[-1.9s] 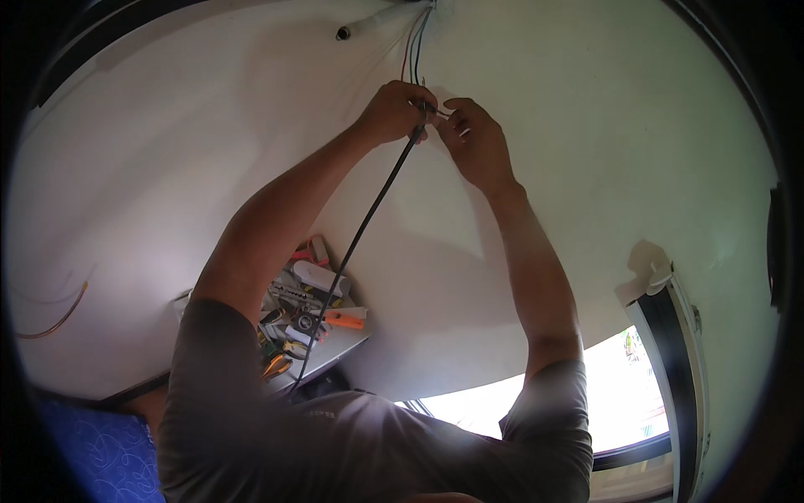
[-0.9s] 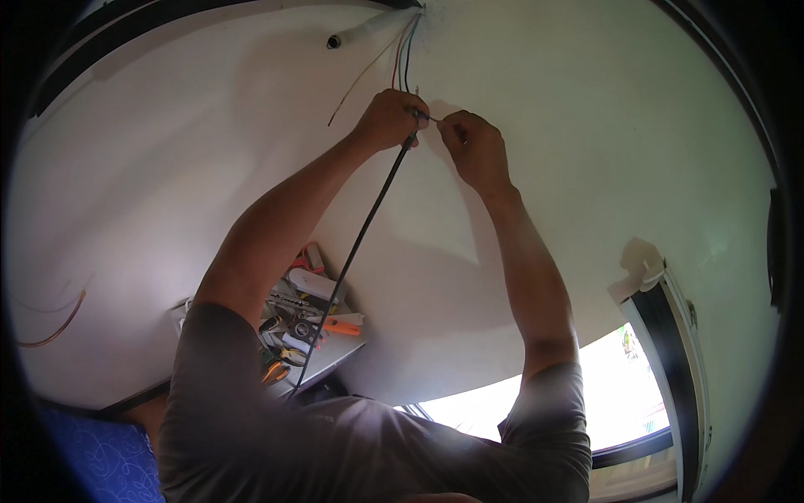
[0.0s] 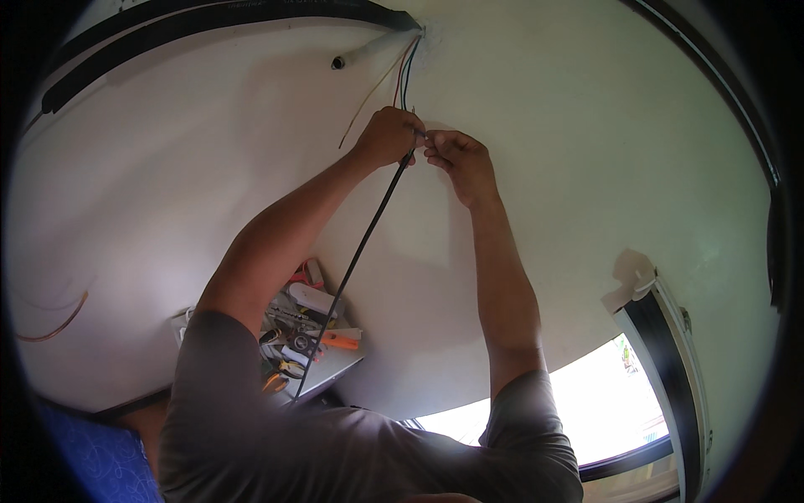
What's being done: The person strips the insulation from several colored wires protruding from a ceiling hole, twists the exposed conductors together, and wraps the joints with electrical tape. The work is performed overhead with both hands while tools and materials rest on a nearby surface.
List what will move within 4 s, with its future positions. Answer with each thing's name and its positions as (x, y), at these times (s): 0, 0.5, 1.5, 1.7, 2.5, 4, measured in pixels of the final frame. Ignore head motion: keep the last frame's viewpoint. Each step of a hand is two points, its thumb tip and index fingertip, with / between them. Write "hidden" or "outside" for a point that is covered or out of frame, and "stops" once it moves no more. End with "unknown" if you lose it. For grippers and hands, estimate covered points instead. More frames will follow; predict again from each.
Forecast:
black sheathed cable: (348, 272) (351, 271) (338, 267) (336, 267) (334, 275) (324, 267)
bunch of colored wires: (403, 79) (403, 79) (396, 84) (396, 83) (389, 95) (390, 88)
left hand: (419, 139)/(421, 140) (421, 138)/(421, 141) (402, 146)/(400, 144) (400, 145)/(399, 143) (374, 158)/(373, 150) (369, 148)/(367, 144)
right hand: (439, 141)/(430, 138) (432, 137)/(426, 138) (413, 151)/(409, 154) (412, 153)/(407, 155) (388, 154)/(380, 151) (375, 143)/(370, 146)

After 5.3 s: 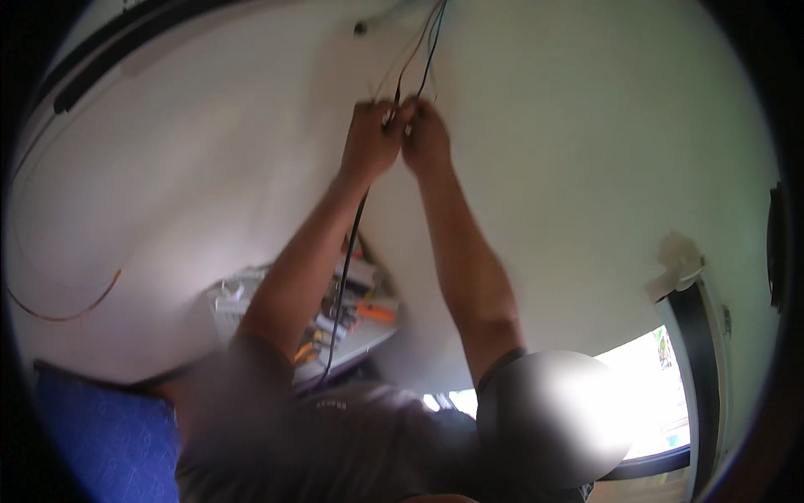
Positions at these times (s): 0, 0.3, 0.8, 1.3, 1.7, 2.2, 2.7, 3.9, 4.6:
black electrical tape roll: (338, 311) (338, 311) (338, 311) (338, 311) (338, 311) (338, 311) (338, 311) (354, 281) (418, 114)
left hand: (397, 115)/(400, 101) (395, 89)/(396, 101) (394, 94)/(392, 106) (399, 102)/(394, 115) (405, 98)/(395, 114) (389, 92)/(384, 104) (410, 87)/(396, 108) (395, 106)/(397, 115) (389, 103)/(397, 107)
right hand: (406, 113)/(405, 107) (405, 99)/(404, 91) (403, 95)/(400, 99) (402, 93)/(405, 97) (396, 99)/(399, 100) (399, 92)/(401, 91) (400, 94)/(402, 94) (363, 287)/(353, 280) (430, 108)/(417, 116)

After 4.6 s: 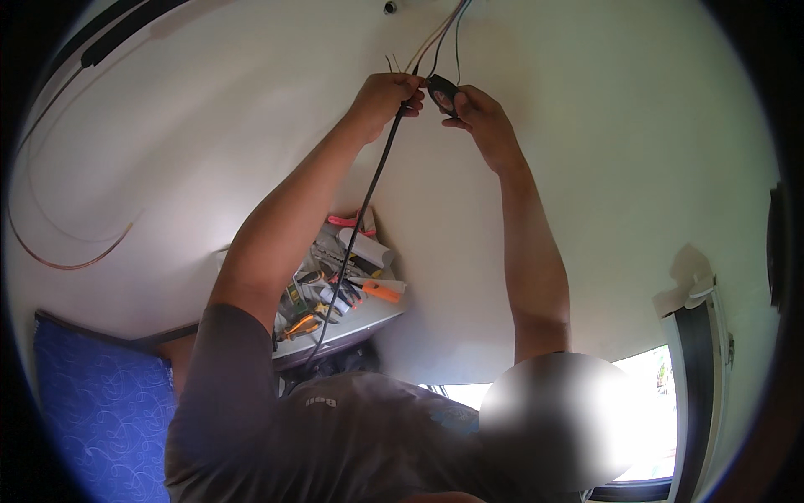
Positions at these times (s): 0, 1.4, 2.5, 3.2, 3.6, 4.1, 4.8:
black electrical tape roll: (443, 96) (442, 98) hidden (422, 78) (415, 72) (430, 63) (417, 58)
black sheathed cable: (358, 225) (348, 228) (354, 222) (357, 211) (355, 216) (367, 217) (369, 137)
bunch of colored wires: (438, 39) (438, 35) (439, 35) (438, 31) (448, 30) (453, 22) (450, 14)
left hand: (416, 83)/(424, 89) (410, 88)/(414, 93) (411, 78)/(417, 90) (408, 75)/(410, 82) (425, 88)/(424, 98) (434, 88)/(438, 93) (416, 83)/(415, 77)
right hand: (456, 91)/(442, 99) (438, 85)/(432, 97) (421, 84)/(422, 98) (421, 83)/(423, 70) (438, 72)/(426, 68) (450, 74)/(436, 67) (423, 50)/(449, 71)

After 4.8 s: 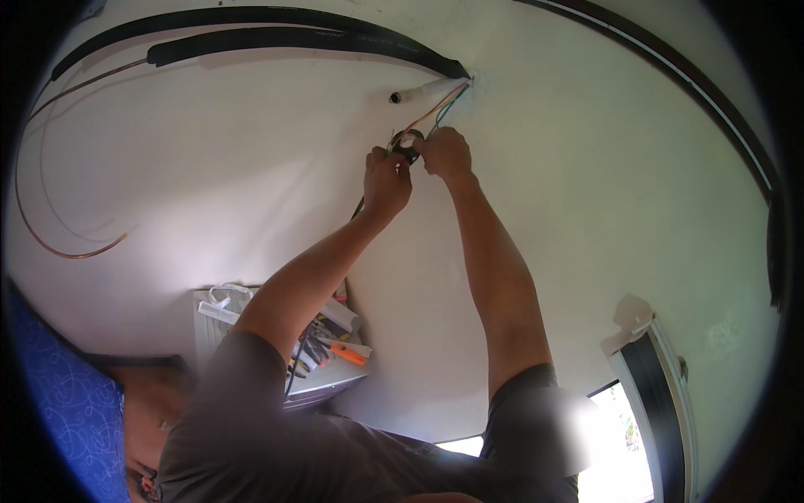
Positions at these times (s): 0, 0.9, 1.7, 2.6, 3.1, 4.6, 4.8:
black electrical tape roll: (408, 146) (420, 179) (413, 152) (402, 145) (416, 172) (410, 152) (418, 170)
black sheathed cable: (358, 209) (307, 328) (341, 273) (312, 320) (328, 282) (323, 297) (333, 271)
left hand: (403, 166)/(403, 160) (397, 168)/(396, 168) (407, 167)/(405, 178) (403, 165)/(400, 167) stops
right hand: (413, 137)/(432, 158) (414, 166)/(411, 171) (424, 155)/(419, 154) (410, 127)/(415, 153) (406, 165)/(415, 176) (416, 160)/(411, 157) (431, 150)/(415, 164)

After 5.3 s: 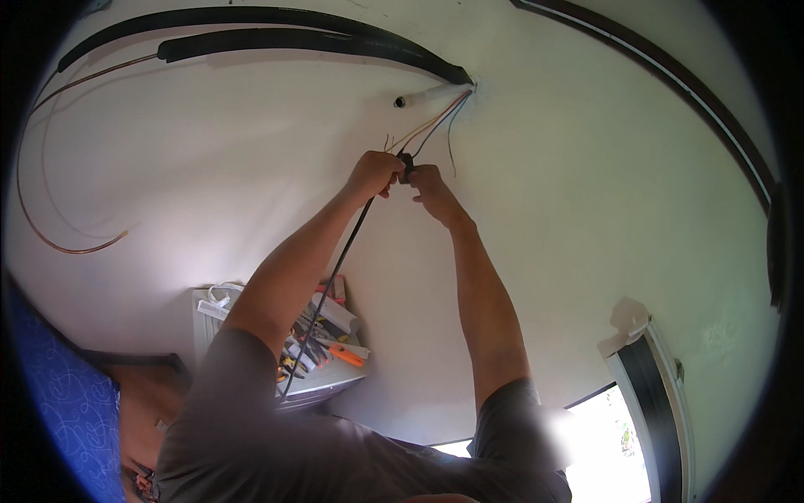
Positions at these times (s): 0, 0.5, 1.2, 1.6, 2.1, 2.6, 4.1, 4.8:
black sheathed cable: (333, 275) (329, 279) (343, 281) (331, 278) (332, 279) (340, 280) (335, 282) (350, 289)
left hand: (402, 167)/(403, 175) (407, 171)/(404, 174) (417, 148)/(413, 169) (411, 189)/(411, 180) (418, 183)/(405, 167) (421, 177)/(407, 178) (411, 184)/(408, 168) (419, 168)/(417, 172)
right hand: (412, 178)/(409, 175) (419, 157)/(408, 159) (427, 162)/(421, 161) (417, 162)/(414, 172) (418, 161)/(418, 173) (424, 159)/(422, 165) (424, 165)/(421, 175) (431, 159)/(425, 171)

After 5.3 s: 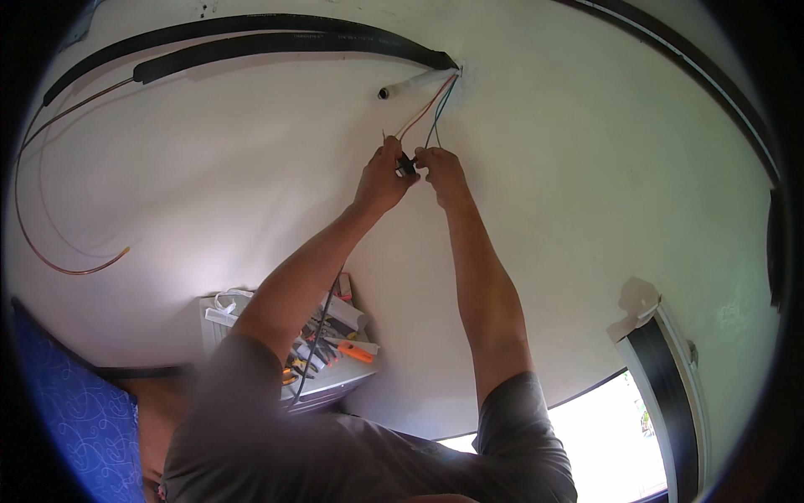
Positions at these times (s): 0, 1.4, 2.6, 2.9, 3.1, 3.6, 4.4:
black sheathed cable: (333, 289) (343, 281) (344, 281) (339, 282) (311, 349) (349, 282) (335, 280)
left hand: (419, 173)/(398, 156) (404, 157)/(401, 144) (404, 163)/(412, 163) (417, 189)/(401, 169) (410, 169)/(383, 155) (410, 153)/(412, 157) (399, 173)/(400, 142)
right hand: (419, 151)/(416, 160) (421, 160)/(423, 163) (424, 168)/(429, 166) (421, 166)/(427, 167) (419, 160)/(424, 162) stops

